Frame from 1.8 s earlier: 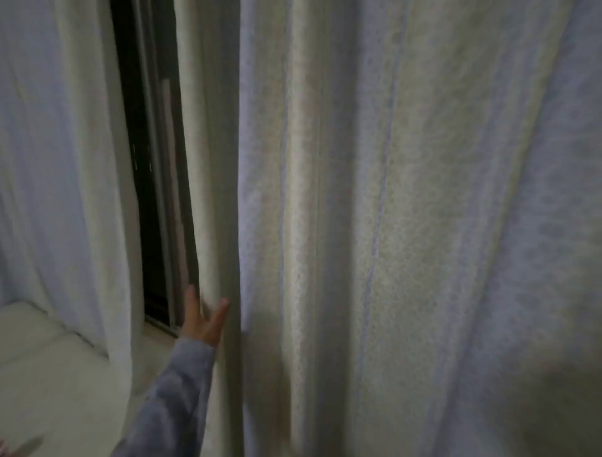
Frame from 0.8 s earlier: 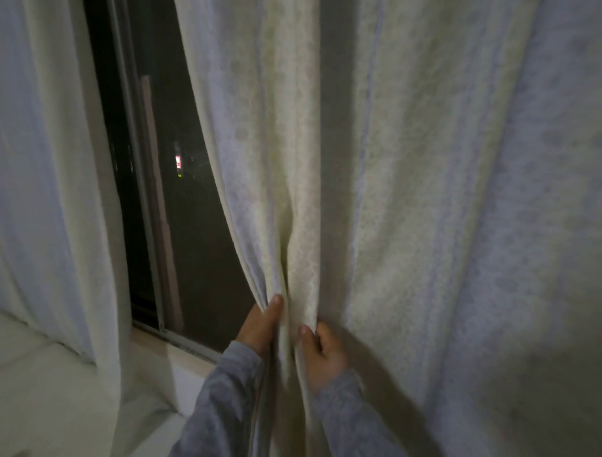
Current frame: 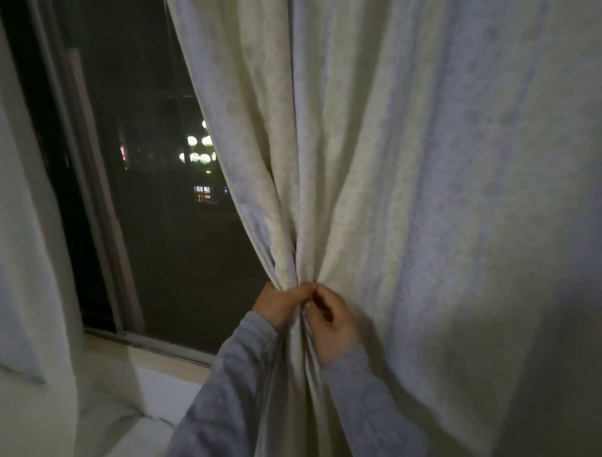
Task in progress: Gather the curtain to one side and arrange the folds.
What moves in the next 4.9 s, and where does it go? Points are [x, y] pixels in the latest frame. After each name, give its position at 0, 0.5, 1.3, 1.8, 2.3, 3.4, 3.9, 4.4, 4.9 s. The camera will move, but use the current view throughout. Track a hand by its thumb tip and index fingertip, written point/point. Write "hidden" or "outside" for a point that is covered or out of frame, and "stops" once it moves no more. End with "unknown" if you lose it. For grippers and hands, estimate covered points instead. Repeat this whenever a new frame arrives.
pale green and blue striped curtain: [386, 212] [430, 224] [573, 228] outside outside outside outside outside outside
left hand: [312, 285]/[310, 277] [353, 281]/[355, 280] [468, 302]/[478, 293] [570, 290]/[566, 276] outside outside outside outside outside
right hand: [304, 301]/[305, 284] [343, 287]/[348, 277] [485, 287]/[475, 278] [554, 284]/[575, 249] [568, 277]/[571, 259] outside outside outside outside

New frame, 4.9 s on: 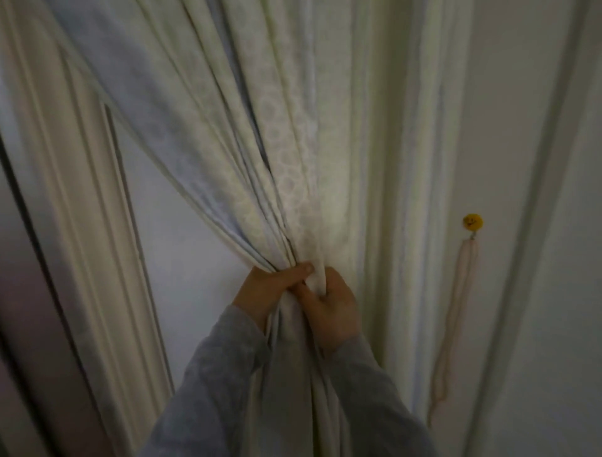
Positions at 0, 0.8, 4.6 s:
pale green and blue striped curtain: [306, 184] [327, 176] [402, 163]
left hand: [308, 264]/[307, 250] [326, 250]/[329, 239] [435, 208]/[413, 201]
right hand: [291, 278]/[300, 270] [390, 240]/[426, 223] [409, 237]/[415, 218]

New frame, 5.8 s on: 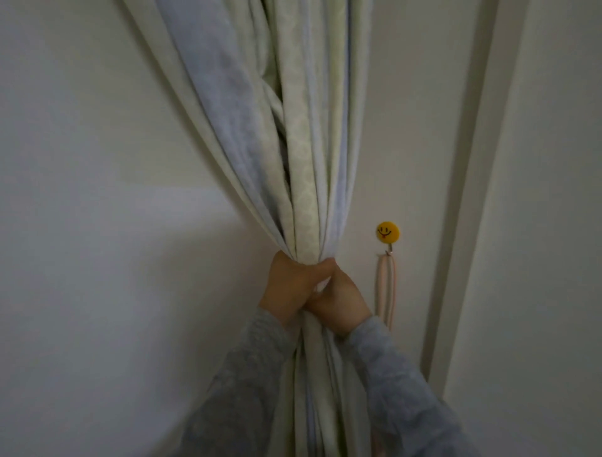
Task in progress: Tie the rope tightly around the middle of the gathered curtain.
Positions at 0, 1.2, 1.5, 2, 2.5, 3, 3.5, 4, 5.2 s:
pale green and blue striped curtain: [296, 179] [308, 184] [300, 187] [297, 186] [295, 186] [305, 188] [296, 191] [281, 194] [263, 210]
thin pink rope: [386, 292] [377, 256] [366, 272] [347, 301] [336, 280] [308, 319] [317, 292] [308, 293] [275, 292]
left hand: [333, 258]/[312, 243] [341, 267]/[326, 241] [341, 265]/[316, 244] [338, 270]/[288, 232] [334, 267]/[306, 276] [333, 284]/[345, 289] [328, 277]/[336, 279] [304, 273]/[320, 280] [270, 283]/[273, 298]
right hand: [294, 289]/[303, 266] [340, 252]/[330, 257] [332, 260]/[321, 267] [332, 263]/[335, 284] [330, 272]/[340, 271] [315, 296]/[321, 303] [312, 290]/[309, 302] [316, 292]/[311, 313] [275, 290]/[273, 300]

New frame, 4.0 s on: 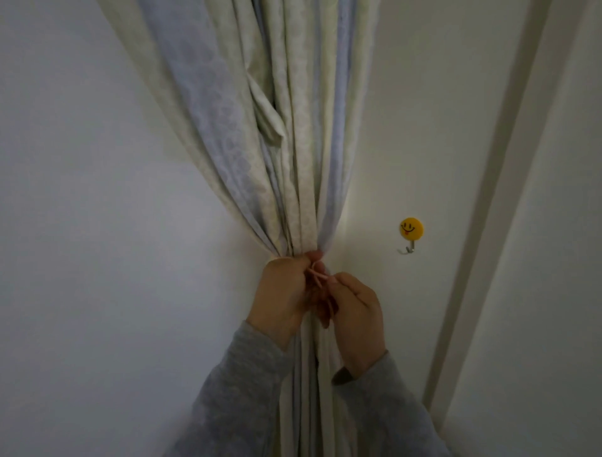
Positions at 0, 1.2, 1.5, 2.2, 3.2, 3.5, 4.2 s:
pale green and blue striped curtain: [292, 179] [273, 192] stops
thin pink rope: [320, 278] [289, 273] [293, 265] [302, 268] [301, 266] stops
left hand: [318, 258]/[330, 266] [285, 264]/[286, 278] [286, 263]/[295, 263] [289, 261]/[295, 276] [279, 258]/[280, 281] [278, 258]/[279, 279] [282, 257]/[287, 276]
right hand: [327, 277]/[318, 295] [289, 271]/[286, 280] [290, 271]/[294, 264] [323, 263]/[325, 264] [323, 266]/[332, 278] [367, 245]/[362, 245] [369, 251]/[367, 258]

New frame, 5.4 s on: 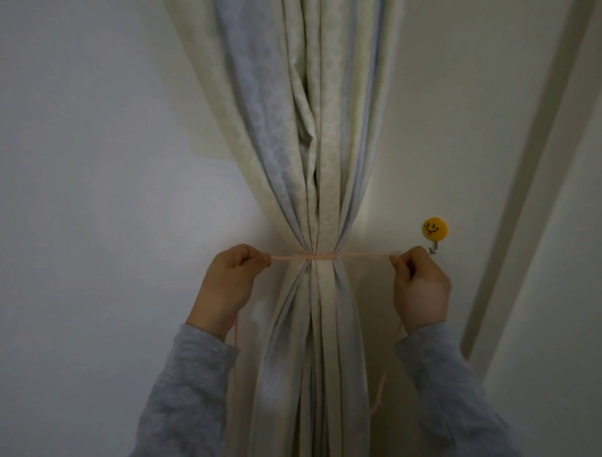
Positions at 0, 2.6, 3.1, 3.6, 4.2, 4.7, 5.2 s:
thin pink rope: [320, 256] hidden hidden [334, 288] [336, 264] [319, 272] [323, 269]

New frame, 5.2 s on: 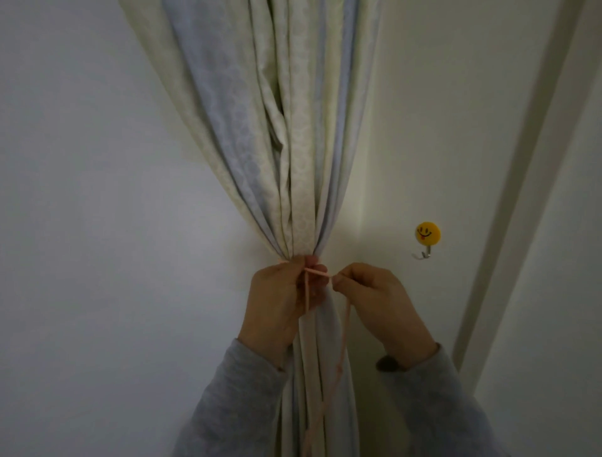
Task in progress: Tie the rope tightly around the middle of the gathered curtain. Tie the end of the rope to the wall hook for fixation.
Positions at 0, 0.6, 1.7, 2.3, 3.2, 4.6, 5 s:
pale green and blue striped curtain: [292, 188] [292, 188] [292, 188] [292, 188] [292, 188] [292, 188] [316, 180]
thin pink rope: [315, 273] [305, 269] [313, 268] [315, 267] [305, 266] [318, 263] [347, 254]
left hand: [306, 257]/[321, 262] [296, 260]/[290, 289] [320, 272]/[322, 292] [316, 271]/[321, 291] [283, 266]/[287, 278] [307, 261]/[298, 287] [328, 262]/[331, 253]
right hand: [332, 276]/[333, 292] [304, 265]/[300, 283] [335, 256]/[328, 271] [356, 266]/[371, 258] [349, 251]/[356, 268] [351, 262]/[357, 272] [379, 250]/[378, 248]

